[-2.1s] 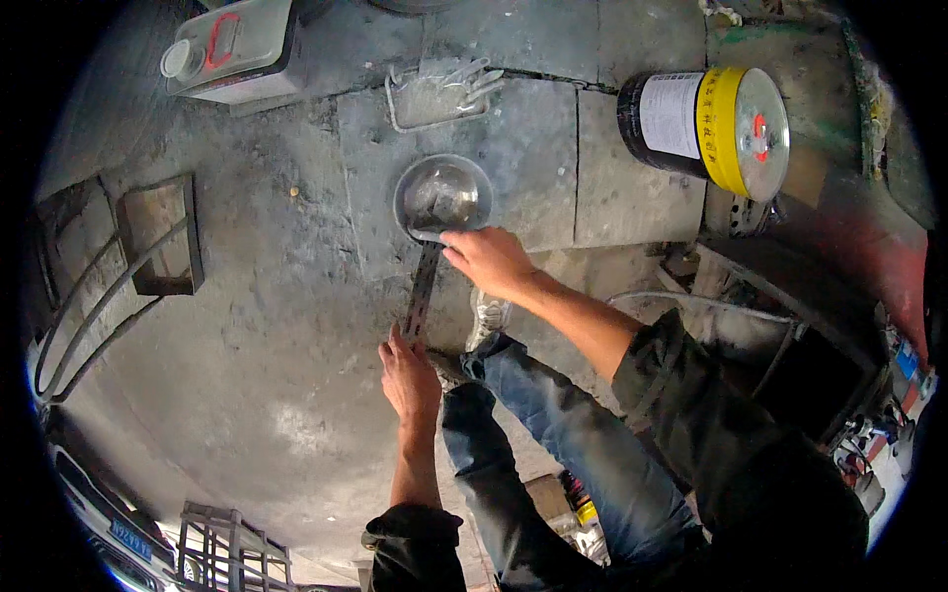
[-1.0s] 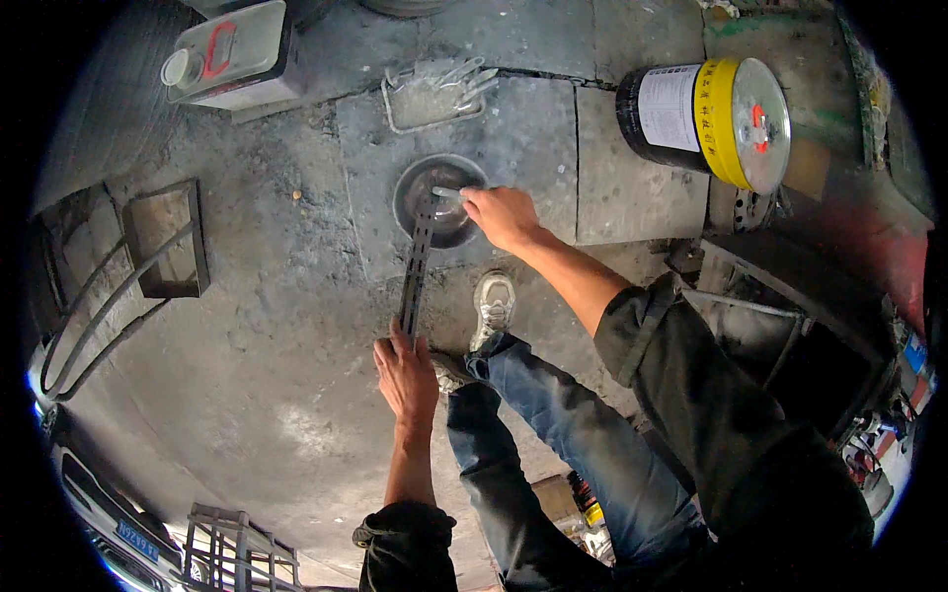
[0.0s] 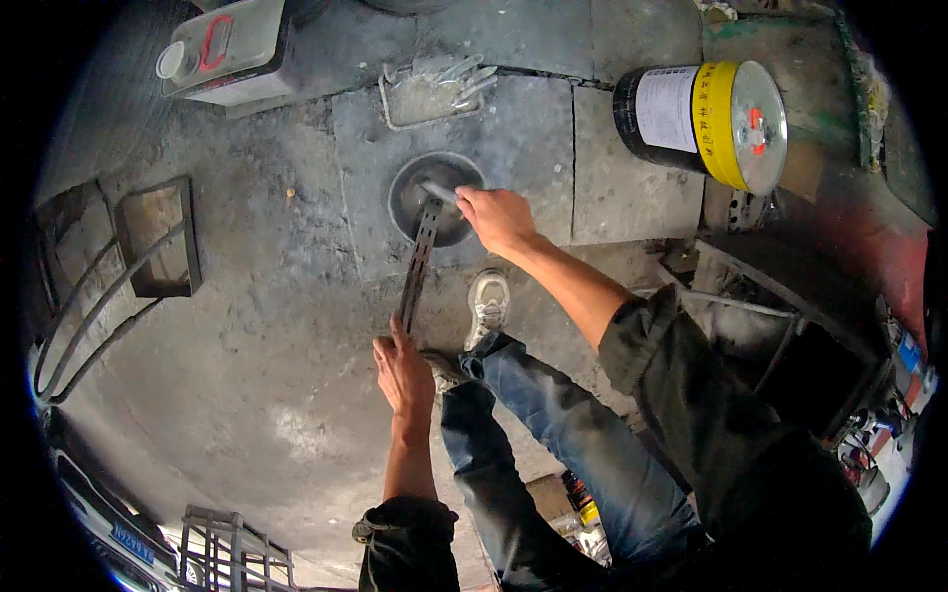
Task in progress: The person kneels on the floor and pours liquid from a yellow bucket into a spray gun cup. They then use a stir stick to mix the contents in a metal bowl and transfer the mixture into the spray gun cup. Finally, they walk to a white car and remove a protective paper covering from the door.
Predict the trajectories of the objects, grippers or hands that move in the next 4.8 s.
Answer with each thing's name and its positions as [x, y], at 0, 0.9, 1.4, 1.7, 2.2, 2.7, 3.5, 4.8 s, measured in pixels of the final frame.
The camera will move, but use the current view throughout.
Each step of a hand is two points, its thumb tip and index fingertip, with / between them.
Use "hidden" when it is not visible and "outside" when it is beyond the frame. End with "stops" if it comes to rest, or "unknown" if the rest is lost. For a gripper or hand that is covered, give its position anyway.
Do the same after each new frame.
perforated metal stir stick: [418, 268] [415, 274] [414, 262] [414, 266] [405, 309] [615, 433] [763, 502] [747, 553]
small cleaning brush: [441, 194] [439, 211] [439, 195] [440, 190] [479, 215] hidden hidden hidden
white wiping rag: hidden hidden hidden hidden hidden hidden [761, 489] [746, 535]
left hand: [410, 346]/[394, 318] [407, 332]/[411, 345] [402, 327]/[402, 337] [401, 328]/[402, 338] [398, 398]/[403, 412] [421, 541]/[417, 529] [726, 566]/[723, 570] [752, 569]/[747, 574]
right hand: [463, 206]/[469, 204] [456, 229]/[458, 218] [450, 212]/[455, 206] [455, 199]/[459, 199] [493, 276]/[483, 257] [652, 481]/[643, 470] [760, 492]/[760, 489] [747, 538]/[742, 533]

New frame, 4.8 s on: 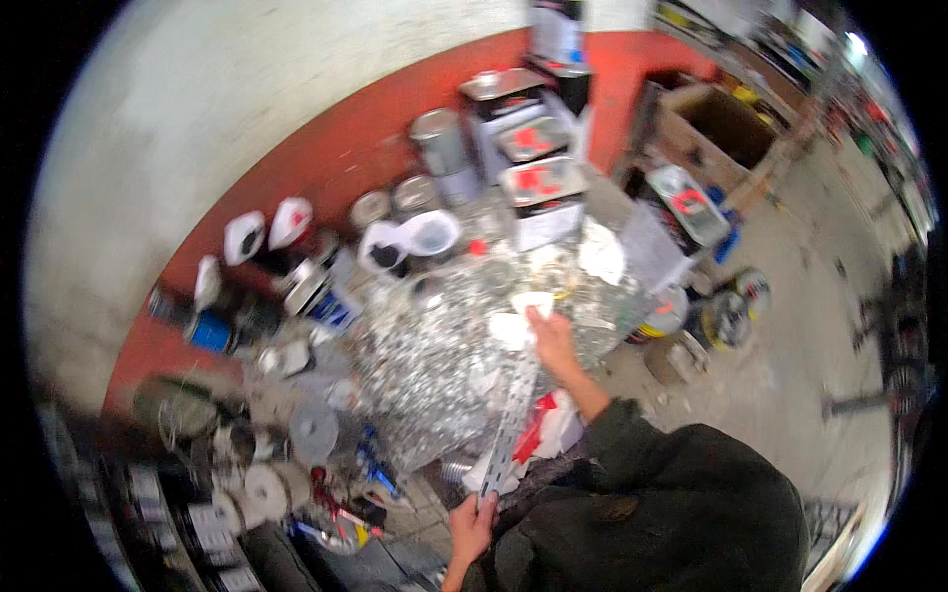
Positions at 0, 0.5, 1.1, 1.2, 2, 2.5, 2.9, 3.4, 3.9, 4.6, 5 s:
perforated metal stir stick: [511, 419] [356, 362] [219, 423] [227, 422] [230, 430] hidden hidden hidden hidden hidden hidden
white wiping rag: [532, 305] [464, 262] [236, 384] [240, 380] [287, 354] hidden hidden hidden hidden hidden hidden
left hand: [490, 494]/[492, 511] [363, 510]/[382, 501] [321, 532]/[341, 480] [318, 531]/[340, 479] unknown
right hand: [531, 314]/[529, 328] [453, 246]/[450, 253] [234, 374]/[225, 366] [239, 371]/[228, 366] [289, 351]/[278, 339] [579, 377]/[566, 369] [727, 476]/[716, 477] [750, 548]/[741, 550] outside outside outside

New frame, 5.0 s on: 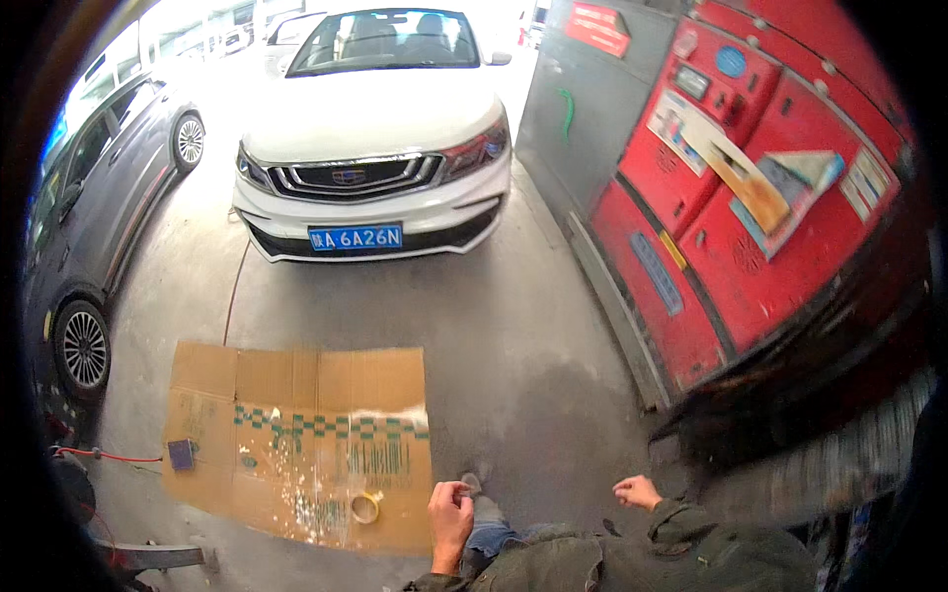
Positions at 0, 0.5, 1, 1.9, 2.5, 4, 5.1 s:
left hand: [463, 496]/[464, 488] [404, 306]/[406, 301] [341, 301]/[335, 296] [159, 277]/[158, 277] [156, 283]/[156, 287] [169, 138]/[168, 139] [209, 98]/[209, 101]
right hand: [619, 488]/[617, 486] [599, 341]/[596, 337] [414, 214]/[413, 216] [211, 227]/[211, 231] [214, 182]/[216, 185] [221, 124]/[221, 125] [241, 100]/[240, 101]

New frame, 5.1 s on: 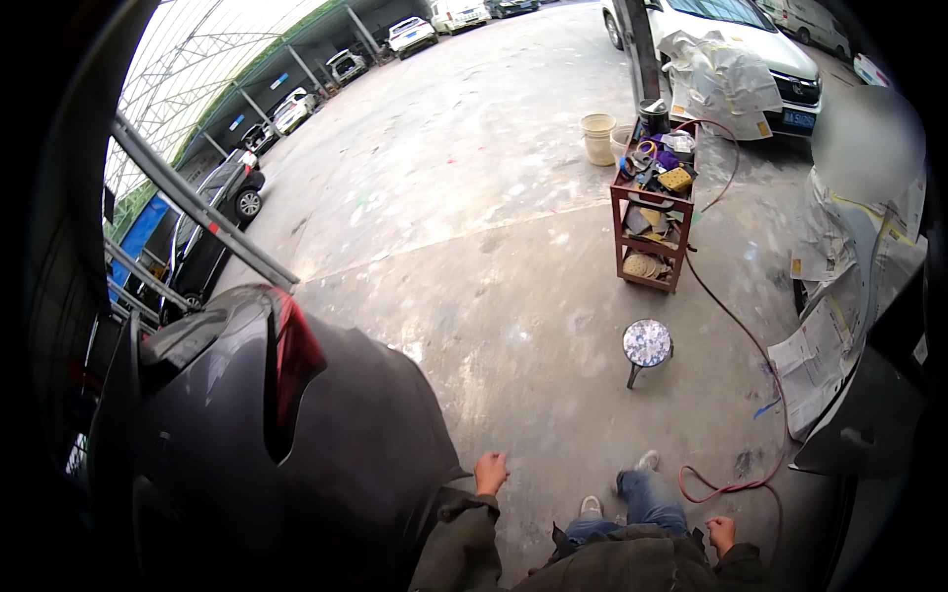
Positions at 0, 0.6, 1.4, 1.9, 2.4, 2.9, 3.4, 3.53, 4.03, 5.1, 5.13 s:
newspaper masking sheet with yellow tape: [867, 222] [867, 222] [867, 222] [867, 222] [866, 167] [861, 167] [856, 158] [858, 156] [852, 154] [823, 116] [822, 114]
left hand: [503, 463]/[501, 466] [604, 379]/[594, 388] [698, 283]/[687, 290] [733, 254]/[723, 261] [737, 260]/[731, 267] [736, 247]/[730, 253] [727, 241]/[721, 248] stops
right hand: [706, 527]/[704, 529] [731, 463]/[726, 473] [712, 436]/[704, 444] [863, 280]/[862, 287] [892, 247]/[896, 250] [889, 244]/[892, 249] [875, 214]/[875, 220] [875, 208]/[874, 212] [872, 211]/[871, 212] [840, 133]/[840, 136] [839, 129]/[838, 132]

